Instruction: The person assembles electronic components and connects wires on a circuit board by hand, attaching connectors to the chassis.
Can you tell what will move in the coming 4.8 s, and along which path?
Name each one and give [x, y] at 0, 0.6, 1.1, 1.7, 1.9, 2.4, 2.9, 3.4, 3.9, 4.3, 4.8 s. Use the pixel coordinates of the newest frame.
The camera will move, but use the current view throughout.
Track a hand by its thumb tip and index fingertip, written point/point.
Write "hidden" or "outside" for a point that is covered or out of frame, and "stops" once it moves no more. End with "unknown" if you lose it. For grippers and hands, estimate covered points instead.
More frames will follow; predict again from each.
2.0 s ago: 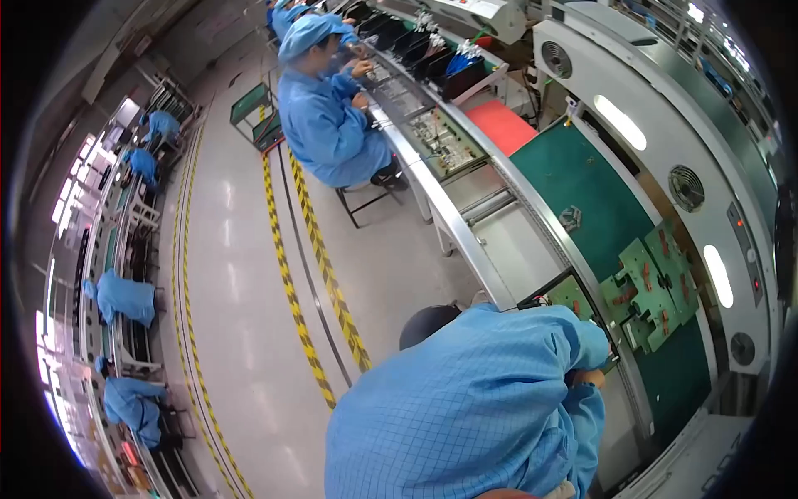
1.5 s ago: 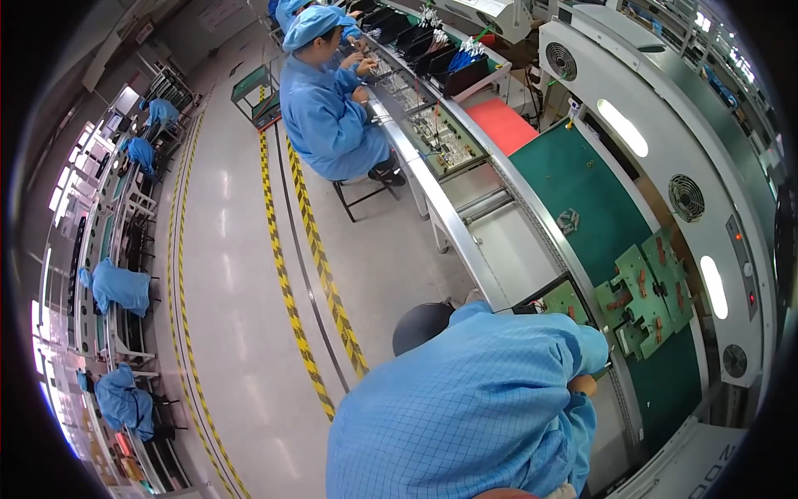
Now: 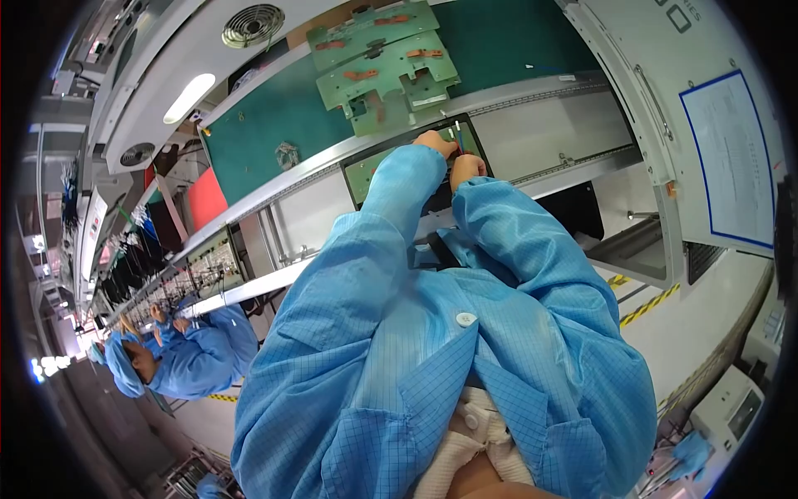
wire bundle with white connectors: [458, 140] [455, 144] [456, 146] [459, 148] [461, 148] [467, 145] [473, 157] [472, 157] [473, 154] [484, 152] [492, 154]
left hand: [458, 145]/[442, 150] [458, 150]/[447, 145] [461, 146]/[445, 148] [462, 147]/[455, 142] [462, 148]/[455, 140] [467, 149]/[469, 143] [442, 113]/[439, 107] [461, 117]/[454, 100] [454, 112]/[451, 102] [465, 111]/[458, 102] [482, 111]/[474, 98]
right hand: [462, 182]/[467, 177] [462, 178]/[467, 179] [458, 179]/[464, 180] [461, 180]/[466, 177] [464, 180]/[468, 179] [470, 173]/[475, 176] [488, 188]/[482, 193] [474, 187]/[467, 188] [474, 183]/[463, 184] [488, 179]/[475, 179] [493, 176]/[479, 179]

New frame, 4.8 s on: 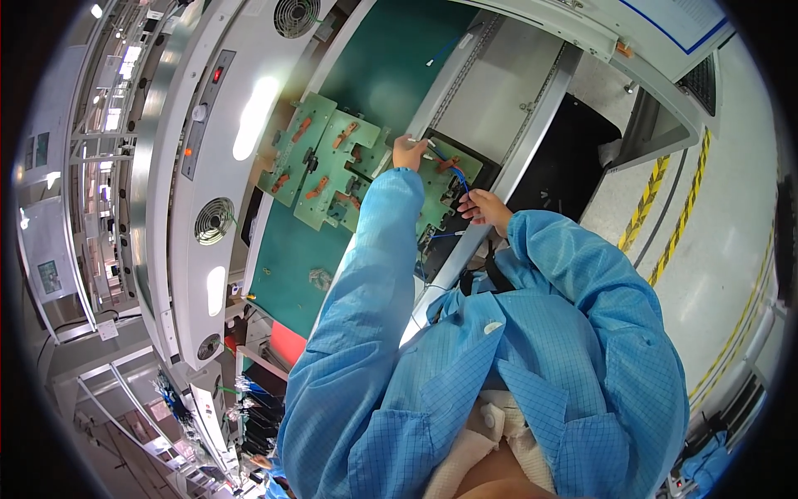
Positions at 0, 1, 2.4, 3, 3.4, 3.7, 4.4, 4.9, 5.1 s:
wire bundle with white connectors: [455, 172] [459, 169] [469, 157] stops
wire bundle with white connectors: [441, 237] [441, 237] [431, 268] [415, 225] [415, 225] [418, 222] [418, 217] [421, 209] [421, 199]
left hand: [422, 140]/[409, 134] [413, 151]/[392, 142] [407, 263]/[406, 259] [412, 252]/[409, 246] [413, 247]/[411, 244] [417, 240]/[415, 239] [415, 219]/[408, 220] [420, 212]/[409, 216] [426, 210]/[412, 210]
right hand: [469, 191]/[461, 202] [469, 189]/[468, 204] [437, 276]/[428, 263] [417, 236]/[416, 233] [414, 243]/[414, 237] [413, 239]/[415, 235] [416, 234]/[423, 236] [423, 229]/[434, 227] [430, 225]/[438, 222]

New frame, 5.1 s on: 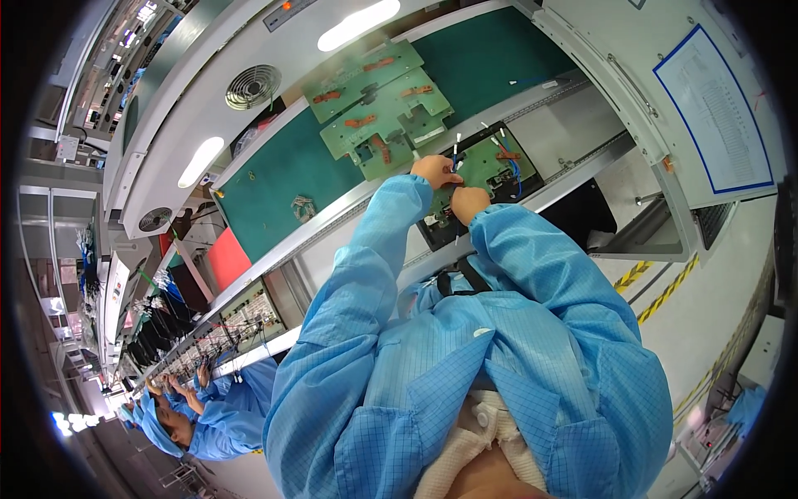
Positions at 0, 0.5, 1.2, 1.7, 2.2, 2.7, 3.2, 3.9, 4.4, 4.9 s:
wire bundle with white connectors: [455, 172] [452, 170] [458, 171] [460, 166] [466, 174] [472, 182] [483, 177] [492, 172] [486, 173] [477, 171]
left hand: [461, 182]/[447, 176] [459, 174]/[442, 167] [451, 172]/[443, 188] [455, 169]/[439, 175] [462, 173]/[452, 171] [458, 166]/[454, 164] [457, 176]/[458, 169] [468, 177]/[462, 168] [461, 161]/[460, 159] [461, 149]/[446, 142]
right hand: [455, 198]/[462, 199] [458, 200]/[461, 199] [463, 195]/[465, 193] [461, 196]/[464, 195] [456, 201]/[460, 202] [460, 205]/[464, 202] [464, 188]/[470, 190] [517, 222]/[513, 220] [491, 215]/[484, 213] [479, 211]/[471, 218]

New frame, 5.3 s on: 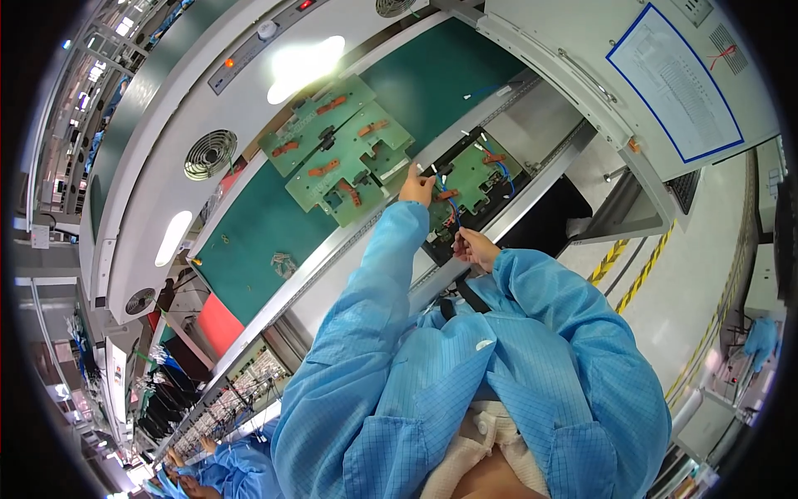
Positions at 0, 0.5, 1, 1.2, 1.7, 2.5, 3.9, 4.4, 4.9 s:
wire bundle with white connectors: [450, 203] [449, 203] [476, 212] [476, 212] [476, 212] [476, 212] hidden hidden hidden
left hand: [430, 176]/[414, 166] [426, 179]/[420, 166] [361, 252]/[356, 240] [361, 285]/[361, 276] [429, 291]/[422, 275] [481, 238]/[474, 227] [359, 358]/[354, 345] [336, 363]/[334, 349] [331, 336]/[328, 325]
right hand: [460, 226]/[455, 238] [460, 221]/[460, 235] [480, 222]/[474, 223] [516, 208]/[512, 206] [538, 164]/[529, 176] [587, 186]/[587, 181] [469, 265]/[455, 258] [450, 278]/[436, 274] [444, 290]/[440, 295]

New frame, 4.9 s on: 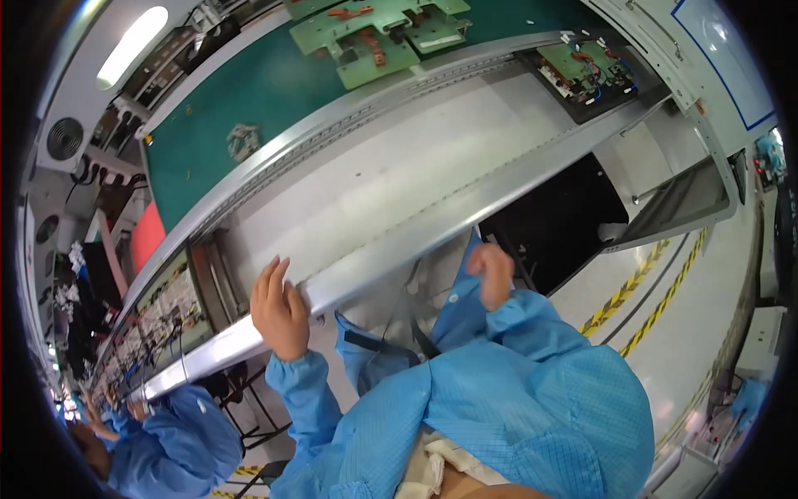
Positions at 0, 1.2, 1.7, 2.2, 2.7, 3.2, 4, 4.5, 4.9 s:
left hand: [282, 286]/[283, 263] [309, 285]/[302, 274] [317, 282]/[310, 273] [320, 284]/[316, 276] [332, 305]/[325, 292] [251, 398]/[232, 393] [183, 357]/[172, 361] [184, 357]/[173, 359] [180, 367]/[169, 367]
right hand: [485, 250]/[475, 258] [514, 238]/[505, 244] [465, 222]/[455, 218] [476, 239]/[467, 229] [270, 250]/[272, 258] [220, 282]/[236, 288] [226, 283]/[240, 291] [236, 272]/[249, 281] [229, 275]/[246, 286]

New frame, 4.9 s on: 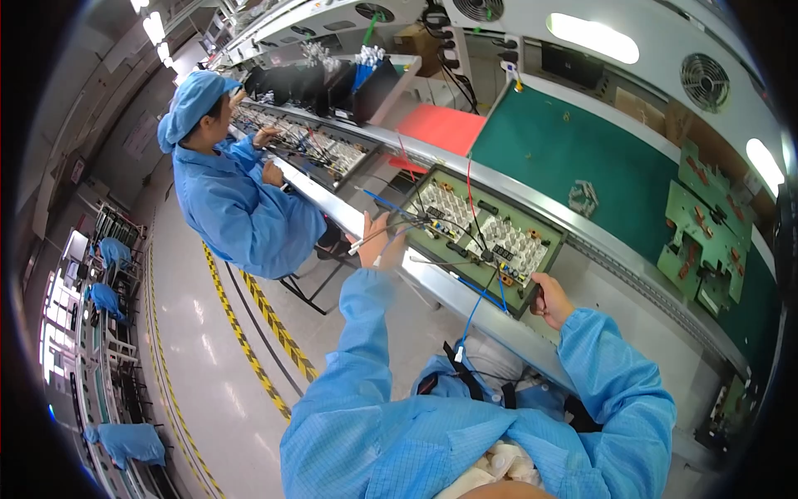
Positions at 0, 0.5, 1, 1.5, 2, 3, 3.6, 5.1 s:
carrier tray with two wired display boards: [480, 237] [528, 271] [585, 314] stops
black lead wire: hidden [419, 212] [419, 212] [466, 255] [550, 334] stops
red lead wire: [405, 160] [405, 160] [405, 160] [405, 160] [405, 160] [494, 309] [499, 305] [501, 317]
left hand: [402, 229]/[386, 212] [452, 269]/[440, 246] [451, 283]/[455, 271] [458, 262]/[459, 255] [474, 322]/[471, 323] [507, 307]/[522, 301] [511, 296]/[520, 295] [533, 316]/[541, 315]
right hand: [533, 274]/[533, 290] [582, 310]/[576, 324] [626, 332]/[626, 318] [628, 337]/[624, 330] [653, 349]/[647, 343] [646, 362]/[640, 358] [658, 359]/[653, 353] [660, 366]/[656, 361]

